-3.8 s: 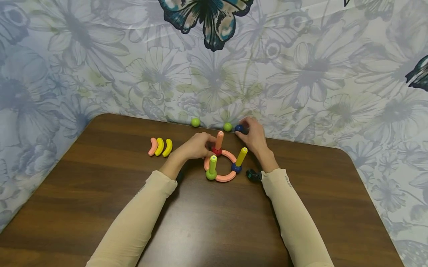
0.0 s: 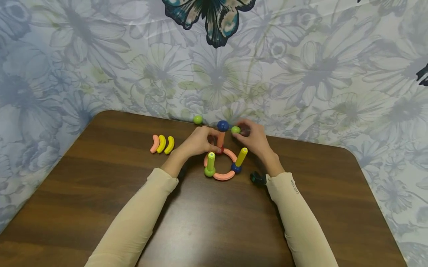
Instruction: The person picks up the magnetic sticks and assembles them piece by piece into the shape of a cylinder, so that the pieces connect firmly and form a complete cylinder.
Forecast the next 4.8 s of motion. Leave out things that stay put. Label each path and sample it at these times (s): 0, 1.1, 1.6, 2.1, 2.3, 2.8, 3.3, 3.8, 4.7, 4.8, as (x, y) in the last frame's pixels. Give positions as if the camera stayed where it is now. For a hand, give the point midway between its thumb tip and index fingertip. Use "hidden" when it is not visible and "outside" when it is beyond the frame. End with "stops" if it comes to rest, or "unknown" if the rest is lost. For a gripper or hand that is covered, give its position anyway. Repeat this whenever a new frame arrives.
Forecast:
magnetic ring base with three upright sticks: (221, 162) (222, 160) (223, 157) (228, 151) (228, 150) (230, 150) stops
blue magnetic ball: (223, 126) (221, 124) (219, 123) (215, 121) (215, 122) (219, 123) (220, 127) stops
green magnetic ball: (235, 131) (247, 141) (248, 136) (248, 121) (248, 119) (249, 120) (244, 117) stops
yellow curved magnetic stick: (171, 145) (171, 145) (171, 145) (171, 145) (171, 145) (171, 145) (171, 145) (171, 145) (178, 142) (181, 141)
left hand: (216, 148) (215, 147) (214, 146) (213, 145) (213, 145) (215, 146) (215, 150) (212, 153) (172, 142) (178, 139)
right hand: (229, 130) (243, 141) (242, 141) (239, 146) (239, 145) (235, 141) (231, 140) stops

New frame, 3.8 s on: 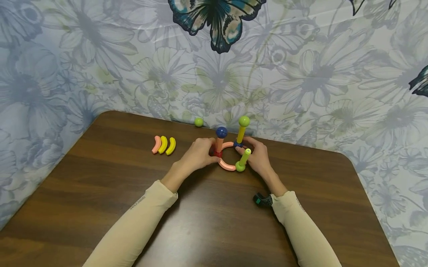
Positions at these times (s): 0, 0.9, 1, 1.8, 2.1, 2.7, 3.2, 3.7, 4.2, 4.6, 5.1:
blue magnetic ball: (221, 132) (222, 132) (222, 132) (220, 134) (220, 135) (222, 140) (222, 139) (222, 141) (222, 141) (218, 136) (214, 127)
yellow curved magnetic stick: (172, 146) (180, 144) (183, 142) (208, 127) (210, 126) (223, 125) (226, 125) (227, 126) (228, 126) (228, 124) (228, 121)
left hand: (212, 154) (174, 143) (180, 140) (201, 120) (204, 119) (220, 121) (223, 122) (222, 126) (216, 156) (216, 155) (210, 146)

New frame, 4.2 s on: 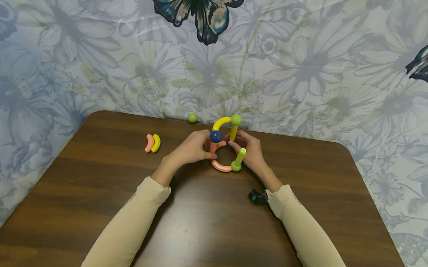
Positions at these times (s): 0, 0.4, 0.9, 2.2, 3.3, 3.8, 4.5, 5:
blue magnetic ball: (215, 136) (211, 131) (207, 123) (217, 111) stops
green magnetic ball: (235, 120) (236, 120) (237, 122) (243, 125) stops
green magnetic ball: (192, 117) (192, 117) (192, 117) (194, 118) (215, 128) (220, 135) stops
yellow curved magnetic stick: (221, 122) (221, 119) (221, 116) (233, 113) stops
left hand: (210, 152) (210, 152) (203, 143) (190, 118) (213, 127) (219, 138) (172, 120) (145, 133)

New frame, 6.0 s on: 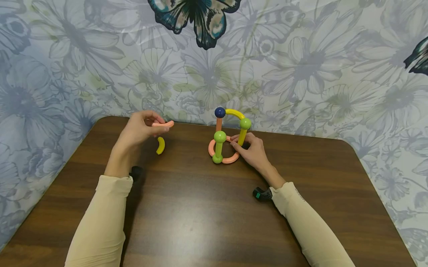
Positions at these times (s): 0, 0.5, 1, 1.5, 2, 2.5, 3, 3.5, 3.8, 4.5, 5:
blue magnetic ball: (220, 112) (220, 112) (219, 112) (220, 113) (220, 112) (220, 112) (220, 113) (220, 112) (221, 112) (233, 113) (243, 118)
green magnetic ball: (245, 124) (246, 124) (245, 124) (245, 124) (244, 124) (245, 124) (245, 125) (244, 125) (244, 126) (242, 134) (235, 140)
green magnetic ball: (220, 137) (220, 137) (219, 137) (224, 136) (224, 135) (224, 135) (222, 135) (219, 134) (218, 134) (214, 127) (215, 122)
yellow curved magnetic stick: (235, 113) (235, 112) (235, 112) (235, 113) (235, 112) (235, 113) (235, 113) (236, 113) (235, 114) (245, 121) (247, 130)
pink curved magnetic stick: (163, 125) (188, 128) (204, 131) (211, 128) (215, 124) (214, 123) (213, 123) (212, 123) (211, 121) (219, 114) (228, 114)
left hand: (161, 127) (183, 128) (199, 125) (204, 123) (210, 117) (212, 135) (220, 146) (218, 146) (215, 153) (209, 149) (206, 143)
right hand: (227, 143) (227, 143) (227, 143) (227, 143) (227, 143) (226, 143) (226, 143) (226, 144) (227, 145) (229, 156) (224, 163)

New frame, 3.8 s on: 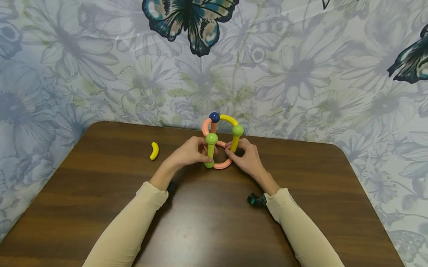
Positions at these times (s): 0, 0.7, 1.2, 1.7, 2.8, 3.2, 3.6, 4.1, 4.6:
blue magnetic ball: (215, 117) (227, 118) (236, 123) stops
green magnetic ball: (237, 131) (236, 139) (229, 144) stops
green magnetic ball: (212, 139) (208, 131) (209, 127) stops
yellow curved magnetic stick: (229, 119) (239, 125) (241, 134) stops
yellow curved magnetic stick: (155, 151) (155, 151) (155, 151) (155, 151) (170, 136) (183, 135) (203, 142) (209, 141) (211, 139)
pink curved magnetic stick: (205, 126) (213, 119) (222, 119) stops
left hand: (209, 157) (203, 154) (200, 148) (173, 142) (166, 137) (179, 133) (200, 140) (202, 137) (203, 134)
right hand: (221, 149) (223, 161) (219, 167) stops

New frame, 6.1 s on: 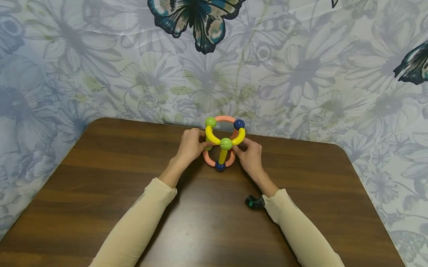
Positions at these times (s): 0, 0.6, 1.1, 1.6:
magnetic ring base with three upright sticks: (219, 153) (218, 152) (226, 147) (231, 144)
blue magnetic ball: (239, 125) (238, 127) (248, 123) (250, 117)
green magnetic ball: (226, 144) (220, 143) (230, 138) (237, 134)
green magnetic ball: (211, 122) (210, 120) (220, 116) (223, 113)
yellow curved magnetic stick: (241, 137) (236, 139) (245, 135) (251, 130)
yellow curved magnetic stick: (211, 137) (207, 134) (217, 129) (223, 127)
pink curved magnetic stick: (225, 118) (225, 119) (236, 115) (237, 111)
left hand: (206, 142) (204, 141) (215, 136) (218, 133)
right hand: (225, 142) (224, 143) (232, 141) (236, 136)

